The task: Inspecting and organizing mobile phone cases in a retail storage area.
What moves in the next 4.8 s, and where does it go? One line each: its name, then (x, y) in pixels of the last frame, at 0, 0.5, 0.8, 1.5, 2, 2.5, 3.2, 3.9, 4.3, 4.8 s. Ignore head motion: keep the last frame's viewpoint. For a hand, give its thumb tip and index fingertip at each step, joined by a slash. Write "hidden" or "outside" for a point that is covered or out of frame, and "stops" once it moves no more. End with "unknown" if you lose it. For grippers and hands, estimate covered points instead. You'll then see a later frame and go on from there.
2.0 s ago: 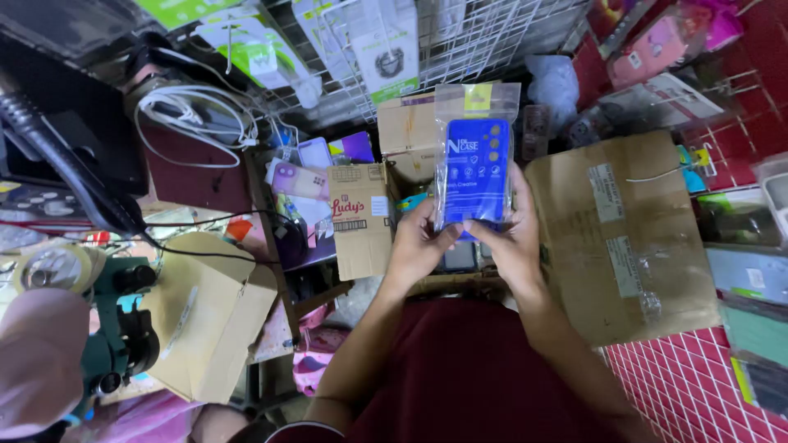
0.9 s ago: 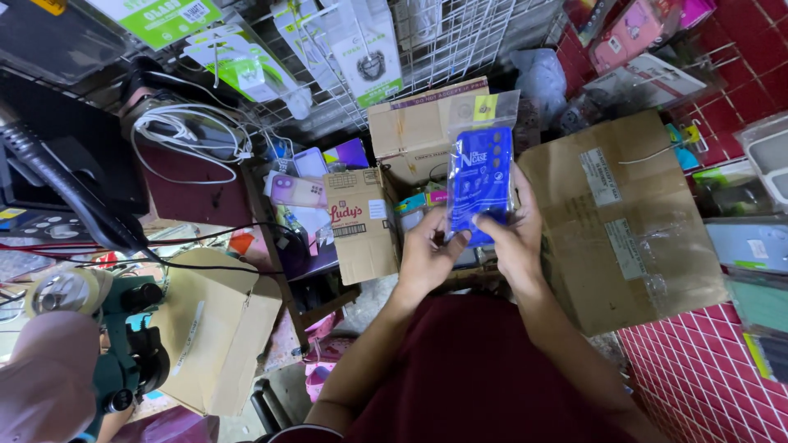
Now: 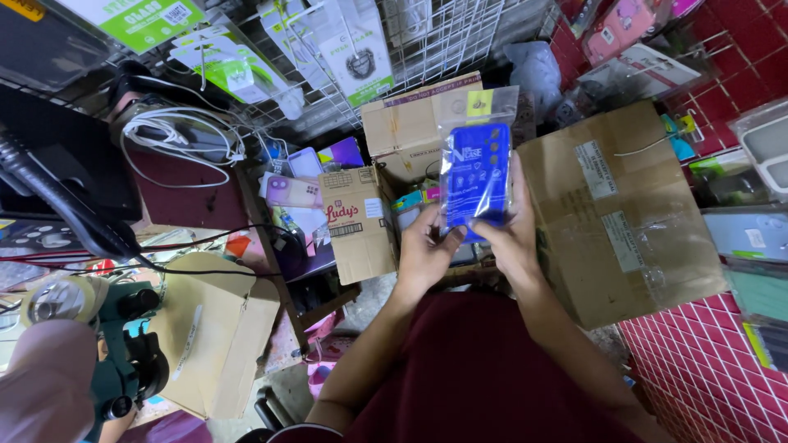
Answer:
blue phone case in bag with yellow tag: (478, 171) (477, 172) (478, 173) (477, 173) (498, 141) (512, 148) (594, 125) (775, 71) outside outside
left hand: (463, 229)/(462, 209) (463, 230)/(461, 210) (464, 231)/(460, 213) (467, 228)/(463, 214) (493, 238)/(476, 187) (476, 207)/(474, 188) (530, 165)/(539, 142) (687, 93)/(715, 77) (703, 74)/(730, 60) outside
right hand: (476, 223)/(513, 153) (473, 224)/(515, 155) (469, 219)/(514, 156) (484, 210)/(517, 155) (475, 225)/(487, 189) (513, 212)/(519, 185) (581, 216)/(593, 186) (603, 365)/(601, 348) (618, 381)/(611, 364) (624, 388)/(618, 376)

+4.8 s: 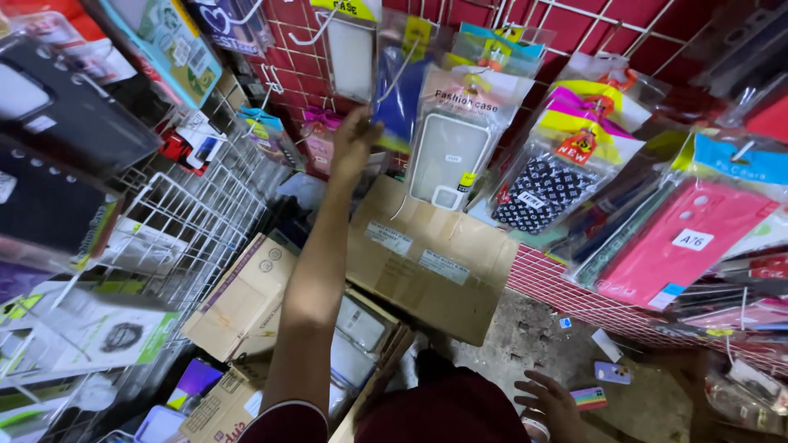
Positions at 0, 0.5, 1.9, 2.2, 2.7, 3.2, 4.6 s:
blue phone case in bag with yellow tag: (400, 86) (383, 122) stops
blue phone case with pink header: hidden hidden (293, 385) (246, 390) (242, 388) (240, 371) (254, 357)
left hand: (382, 126)/(380, 112) (341, 196)/(332, 180) (300, 397)/(295, 404) (250, 406)/(247, 408) (250, 406)/(245, 416) (270, 432)/(232, 425) (282, 403)/(250, 393)
right hand: (534, 383)/(526, 374) (506, 355)/(495, 344) (332, 386)/(329, 366) (291, 419)/(263, 367) (294, 415)/(297, 406) (293, 391)/(303, 384) (285, 387)/(282, 329)

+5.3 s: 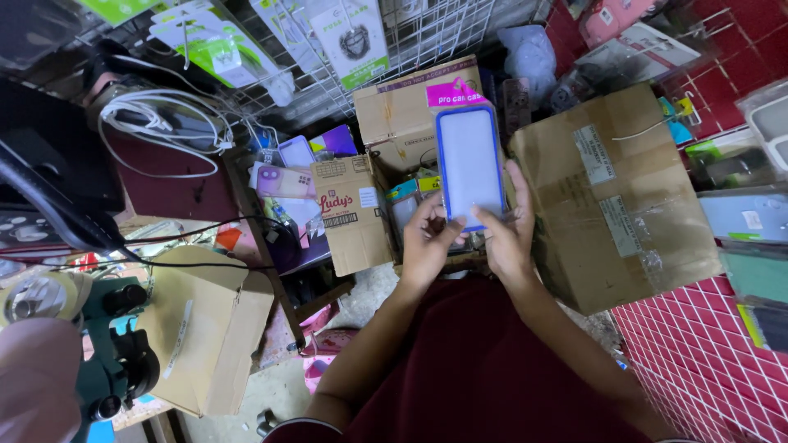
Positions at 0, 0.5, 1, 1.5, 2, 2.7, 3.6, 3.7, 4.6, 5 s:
blue phone case with pink header: (469, 161) (491, 146) (546, 144) (547, 150) (692, 148) outside outside outside (765, 150) (765, 150)
left hand: (462, 219)/(451, 187) (470, 215)/(463, 191) (494, 207)/(476, 168) (494, 207)/(495, 191) (582, 186)/(587, 169) outside (745, 156)/(768, 121) (735, 153)/(755, 112) (488, 161)/(495, 146) (407, 241)/(398, 229)
right hand: (476, 208)/(510, 163) (493, 222)/(490, 195) (521, 207)/(525, 183) (528, 211)/(530, 181) (613, 220)/(626, 198) (700, 332)/(712, 313) (688, 318)/(700, 300) (687, 318)/(698, 301) (548, 229)/(548, 208) (441, 235)/(440, 220)

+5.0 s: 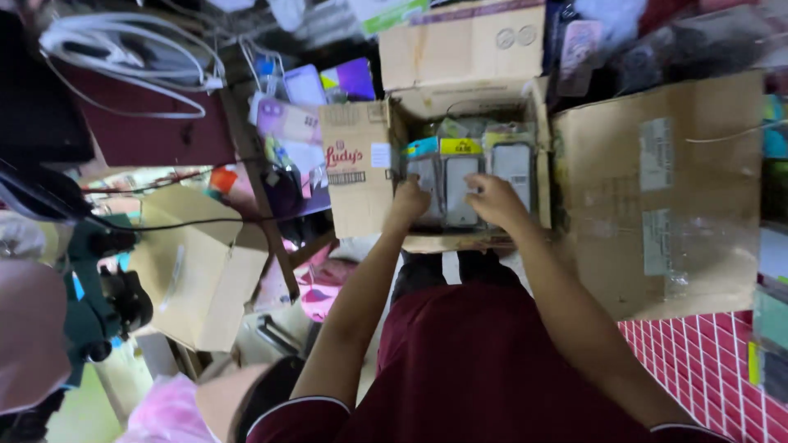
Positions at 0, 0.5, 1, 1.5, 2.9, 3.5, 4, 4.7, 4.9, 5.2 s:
brown phone case with teal header: (424, 172) (428, 171) (445, 134) (486, 125) (619, 116) (608, 118) (714, 99) outside outside outside
left hand: (424, 191)/(416, 175) (427, 188)/(402, 175) (438, 188)/(421, 148) (467, 182)/(451, 131) (535, 193)/(535, 151) (534, 186)/(537, 162) (592, 149)/(613, 124) outside outside outside
right hand: (465, 195)/(467, 177) (442, 209)/(452, 180) (457, 183)/(463, 157) (477, 175)/(499, 136) (587, 184)/(593, 158) (580, 193)/(592, 166) (635, 225)/(644, 196) (635, 358)/(636, 337) (639, 361)/(639, 340) (649, 357)/(646, 336)

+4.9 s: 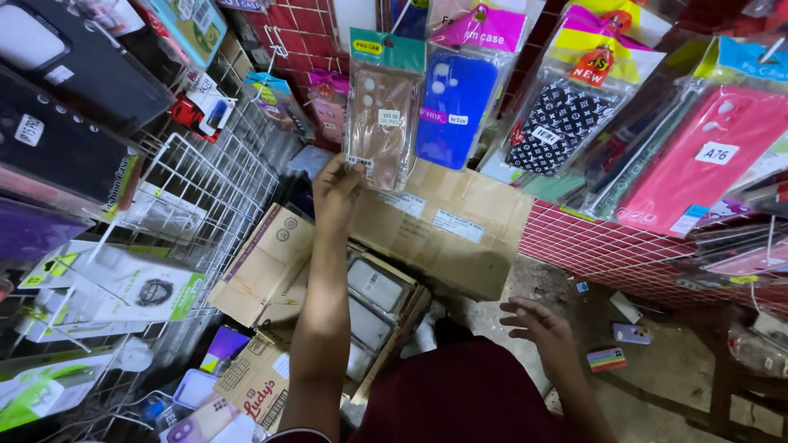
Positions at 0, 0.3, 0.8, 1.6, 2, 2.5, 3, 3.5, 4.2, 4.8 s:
brown phone case with teal header: (380, 119) (376, 115) (391, 61) (384, 90) stops
black phone case with yellow header: (367, 324) (367, 324) (367, 324) (367, 324) (367, 324) (367, 324) (364, 332) (294, 311) (279, 277) (280, 260)
left hand: (361, 167)/(359, 159) (355, 160)/(353, 148) (374, 102)/(373, 89) (365, 137)/(362, 118) (314, 249)/(312, 233) (343, 354)/(337, 360) (350, 347)/(339, 353) (272, 340)/(265, 341) (277, 343)/(259, 330) (315, 341)/(266, 319)
right hand: (523, 312)/(512, 301) (520, 304)/(508, 295) (528, 301)/(516, 292) (489, 281)/(478, 276) (398, 275)/(391, 277) (347, 336)/(340, 321) (352, 336)/(344, 324) (307, 336)/(296, 326) (291, 329)/(281, 309) (304, 327)/(287, 296)

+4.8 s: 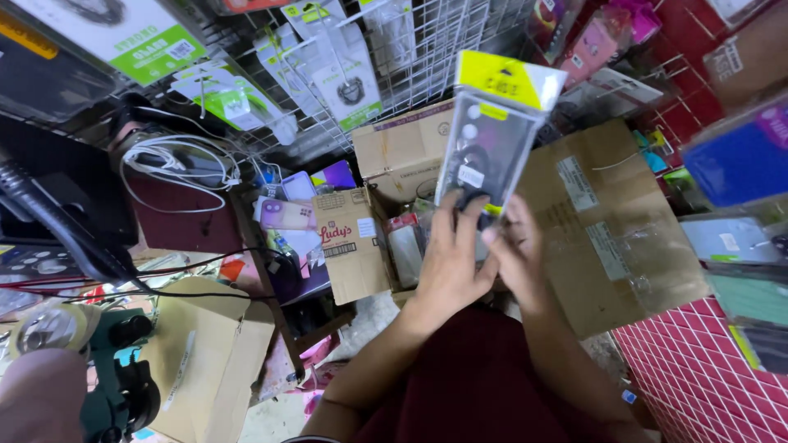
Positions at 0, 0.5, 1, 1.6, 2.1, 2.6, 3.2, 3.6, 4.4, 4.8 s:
black phone case with yellow header: (489, 148) (500, 159) (498, 162) (568, 135) (689, 90) (735, 59) (779, 22) hidden hidden hidden
left hand: (491, 252)/(480, 198) (463, 215)/(461, 197) (463, 219)/(459, 201) (528, 173)/(537, 151) (631, 105)/(656, 90) (680, 79)/(701, 68) (691, 50)/(709, 9) (502, 135)/(511, 124) (418, 253)/(386, 235) (408, 241)/(386, 230)
right hand: (487, 230)/(494, 191) (505, 216)/(506, 185) (505, 219)/(505, 189) (570, 235)/(588, 198) (604, 364)/(609, 345) (622, 389)/(624, 370) (623, 369)/(626, 353) (584, 289)/(584, 275) (438, 255)/(437, 245) (440, 250)/(440, 238)

